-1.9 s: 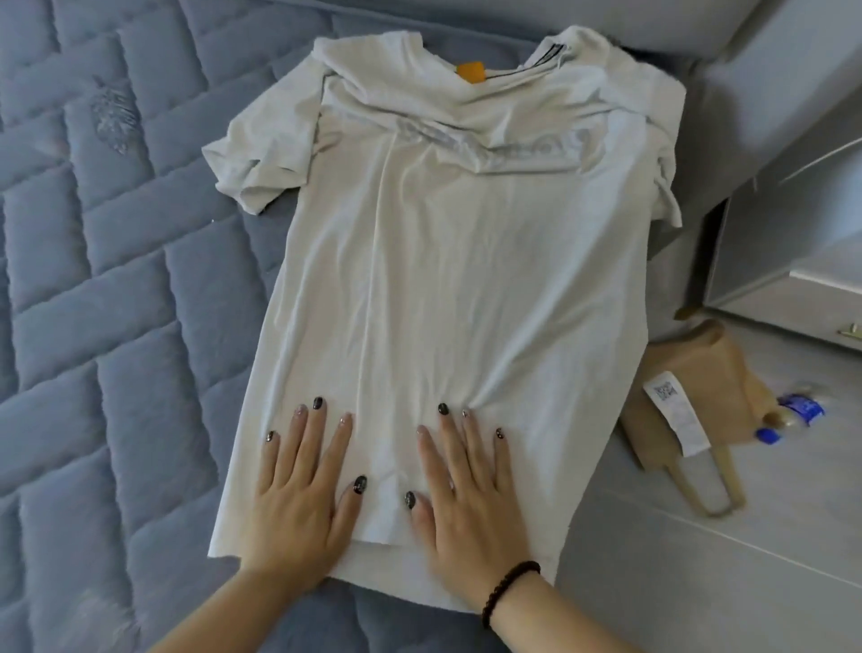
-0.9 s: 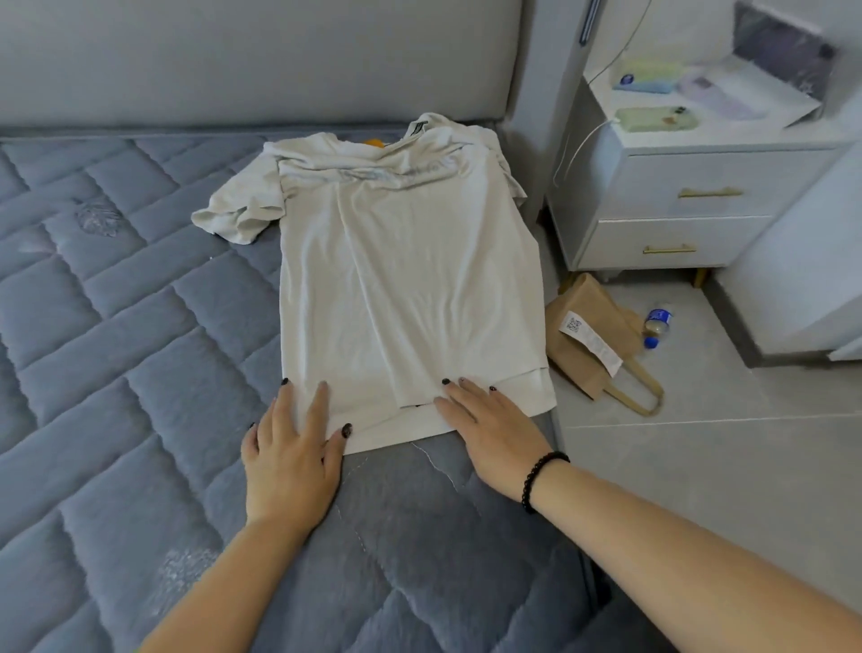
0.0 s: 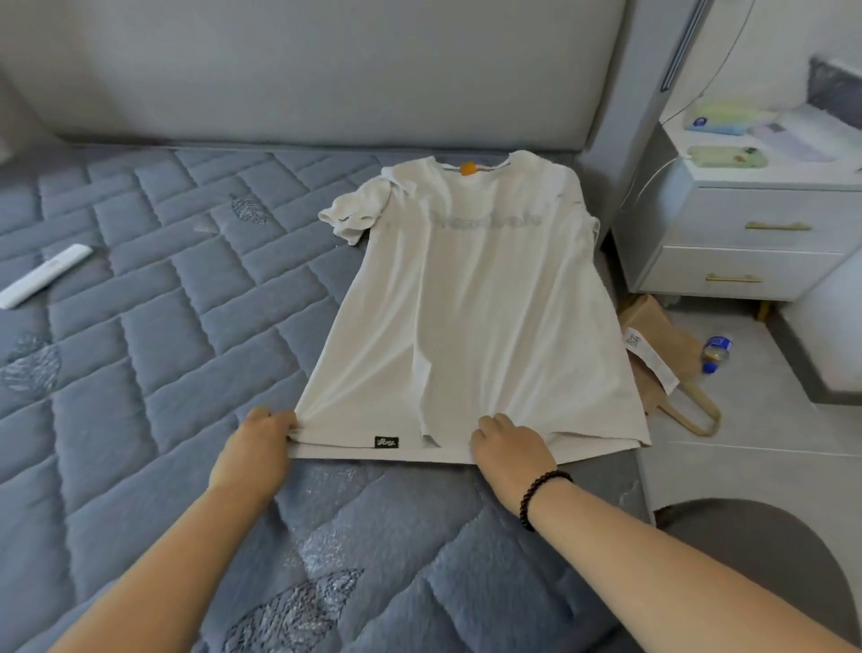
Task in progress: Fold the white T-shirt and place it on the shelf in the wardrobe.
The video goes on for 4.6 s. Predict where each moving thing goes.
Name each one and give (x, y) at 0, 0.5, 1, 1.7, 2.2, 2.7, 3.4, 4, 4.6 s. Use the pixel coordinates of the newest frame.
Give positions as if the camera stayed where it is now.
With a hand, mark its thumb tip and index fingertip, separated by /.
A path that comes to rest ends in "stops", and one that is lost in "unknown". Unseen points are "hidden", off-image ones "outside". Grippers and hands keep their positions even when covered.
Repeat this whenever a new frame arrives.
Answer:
white T-shirt: (469, 296) (462, 326) (459, 327) (469, 338) (467, 337) (469, 341) (466, 368) (459, 370) (459, 370)
left hand: (271, 443)/(293, 425) (268, 531)/(282, 474) (329, 494)/(342, 475) (286, 539)/(289, 521) (248, 498)/(250, 485) (190, 508)/(204, 511) (228, 539)/(235, 503) (417, 499)/(396, 443) (511, 270)/(499, 247)
right hand: (503, 447)/(477, 443) (553, 488)/(536, 449) (615, 500)/(591, 426) (713, 518)/(702, 502) (705, 536)/(667, 470) (740, 537)/(700, 482) (694, 632)/(685, 602) (585, 586)/(586, 579) (566, 280)/(570, 255)

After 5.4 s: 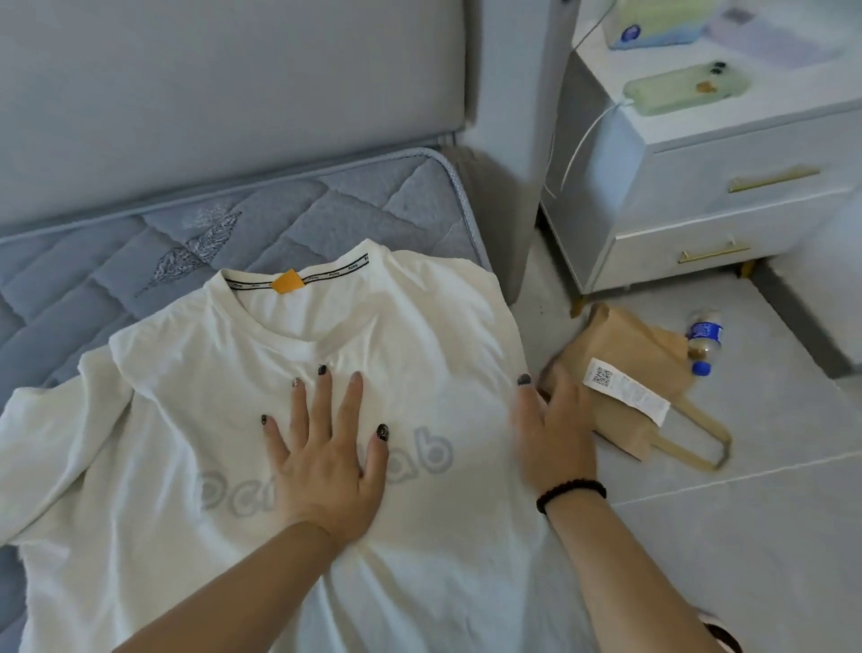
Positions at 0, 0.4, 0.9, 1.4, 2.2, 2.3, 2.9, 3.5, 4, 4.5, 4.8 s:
white T-shirt: (357, 565) (361, 582) (358, 522) (369, 511) (447, 531) (435, 527) (430, 531) (447, 543) (457, 541) (364, 582) (360, 583)
left hand: (374, 432)/(351, 375) (378, 434)/(354, 372) (391, 274)/(361, 282) (406, 256)/(393, 246) (580, 315)/(556, 312) (570, 315)/(549, 309) (575, 322)/(560, 320) (548, 307)/(547, 297) (601, 302)/(609, 289) (376, 293)/(410, 323) (428, 318)/(396, 302)
right hand: (518, 383)/(532, 388) (547, 440)/(535, 456) (533, 406)/(511, 408) (597, 384)/(590, 374) (644, 369)/(657, 395) (646, 398)/(632, 419) (559, 422)/(537, 435) (627, 436)/(597, 433) (604, 406)/(607, 401) (486, 471)/(474, 427) (498, 501)/(486, 489)

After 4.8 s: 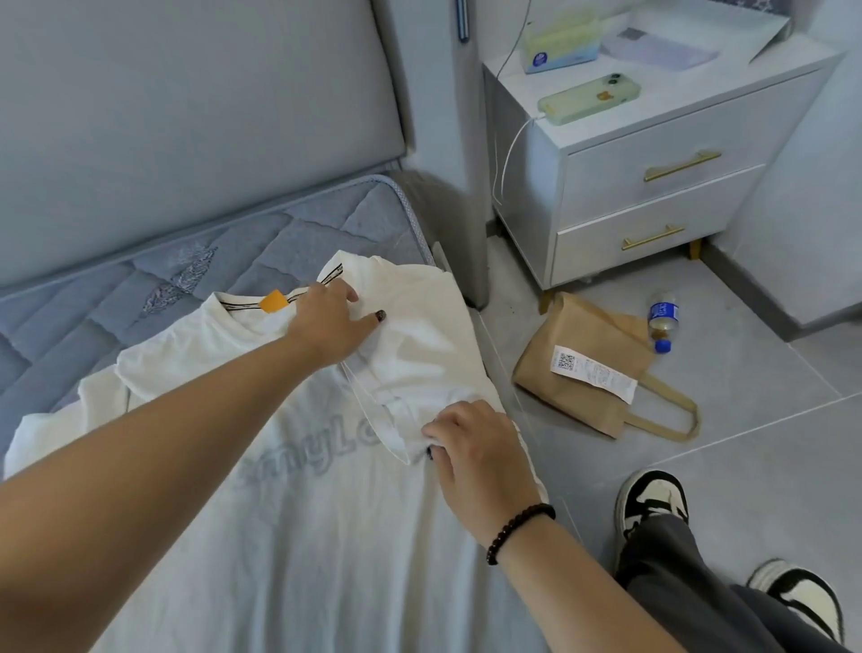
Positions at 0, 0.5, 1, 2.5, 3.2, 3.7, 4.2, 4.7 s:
white T-shirt: (330, 545) (305, 562) (253, 580) (73, 529) (26, 559) (185, 532) (279, 535) (247, 543)
left hand: (380, 315)/(353, 306) (340, 340)/(324, 316) (126, 510)/(106, 467) outside outside (87, 542)/(49, 487) (135, 558)/(146, 557) (113, 494)/(119, 472)
right hand: (444, 459)/(430, 448) (397, 506)/(393, 481) (320, 533)/(329, 473) outside outside (126, 351)/(102, 339) (208, 380)/(233, 390) (117, 395)/(130, 381)

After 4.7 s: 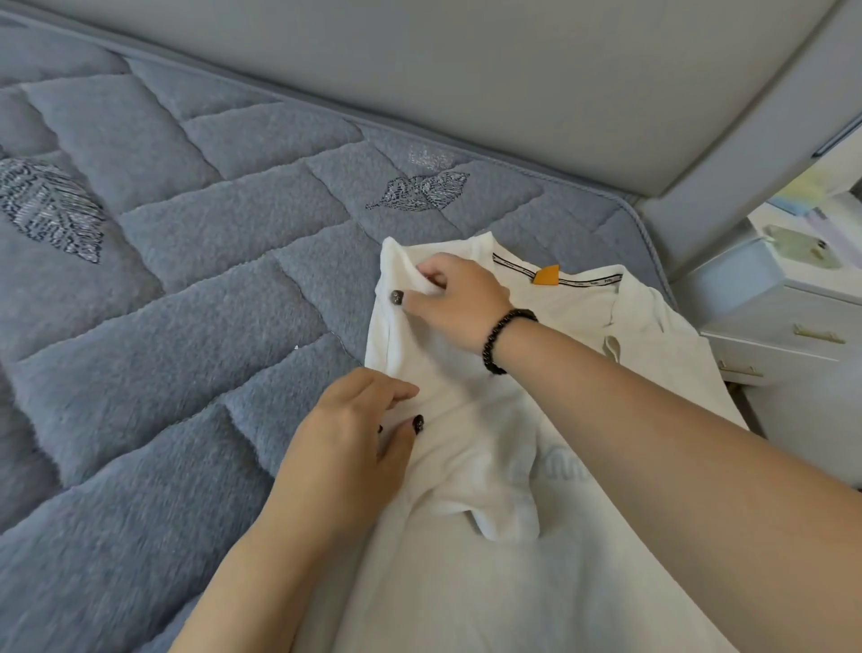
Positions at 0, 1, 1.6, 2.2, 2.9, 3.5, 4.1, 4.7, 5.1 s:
white T-shirt: (532, 539) (570, 498) (544, 484) (625, 576) outside outside outside outside outside
left hand: (410, 421)/(417, 395) (464, 294)/(473, 269) (459, 274)/(450, 238) (591, 480)/(586, 458) outside/(507, 578) outside/(521, 601) outside outside outside
right hand: (395, 292)/(407, 283) (713, 368)/(699, 357) (631, 296)/(632, 289) (767, 451)/(759, 439) (756, 652)/(710, 618) outside outside outside outside

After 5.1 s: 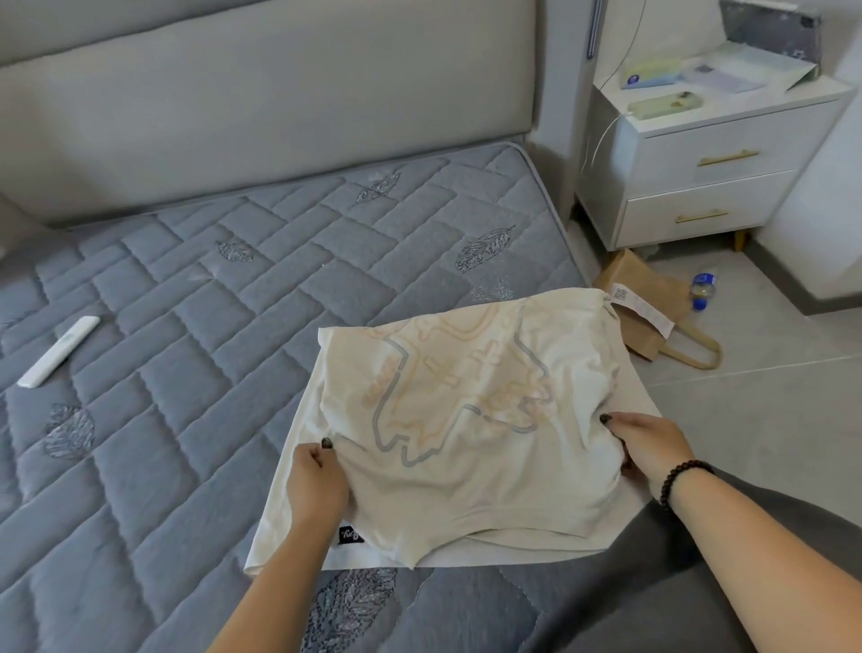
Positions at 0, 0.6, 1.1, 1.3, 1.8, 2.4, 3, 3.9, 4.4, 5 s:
white T-shirt: (465, 424) (460, 431) (460, 434) (463, 437) (464, 441) (471, 430) (510, 432) (475, 444) (479, 437) (483, 422)
left hand: (320, 447)/(329, 462) (313, 472)/(299, 478) (362, 515)/(355, 518) (360, 523)/(321, 521) (336, 366)/(326, 399) (405, 337)/(391, 321) (599, 296)/(593, 301) (459, 416)/(426, 380) (339, 335)/(332, 355) (323, 360)/(322, 371)
right hand: (601, 416)/(599, 422) (630, 449)/(634, 446) (610, 510)/(613, 490) (631, 534)/(632, 522) (600, 434)/(635, 399) (650, 405)/(654, 432) (650, 409)/(649, 423) (553, 431)/(557, 395) (557, 360)/(553, 348) (593, 292)/(587, 301)

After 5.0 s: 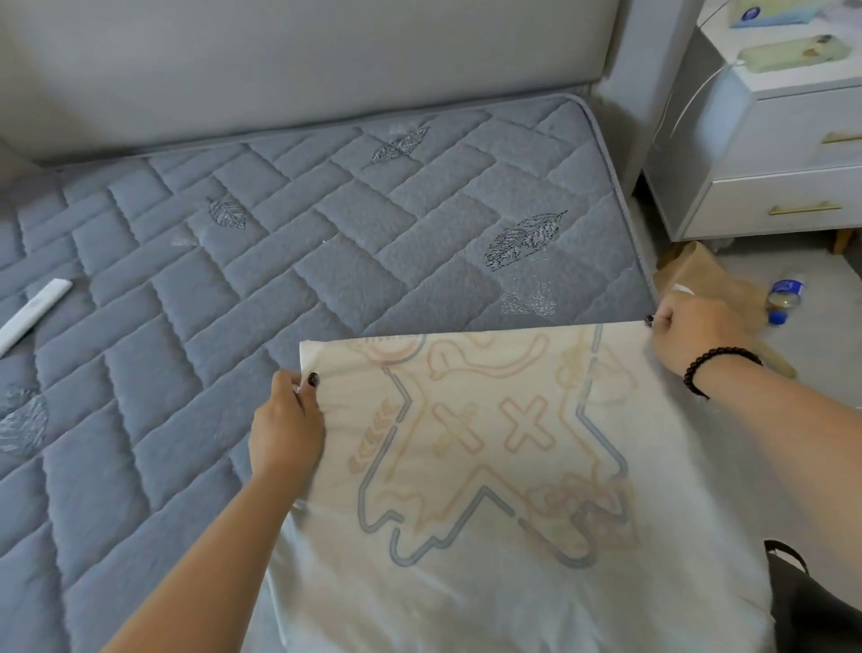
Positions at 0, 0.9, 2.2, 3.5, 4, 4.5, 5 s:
white T-shirt: (498, 485) (489, 507) (494, 474) (636, 622) (448, 520) (427, 525) (429, 530)
left hand: (304, 378)/(304, 390) (240, 516)/(244, 529) (748, 422)/(692, 383) (761, 351)/(767, 354) (378, 359)/(393, 374) (350, 389)/(335, 418) (324, 487)/(303, 538)
right hand: (668, 321)/(659, 334) (633, 479)/(692, 431) (731, 573)/(751, 564) outside (365, 595)/(383, 606) outside/(300, 620) (507, 617)/(544, 603)

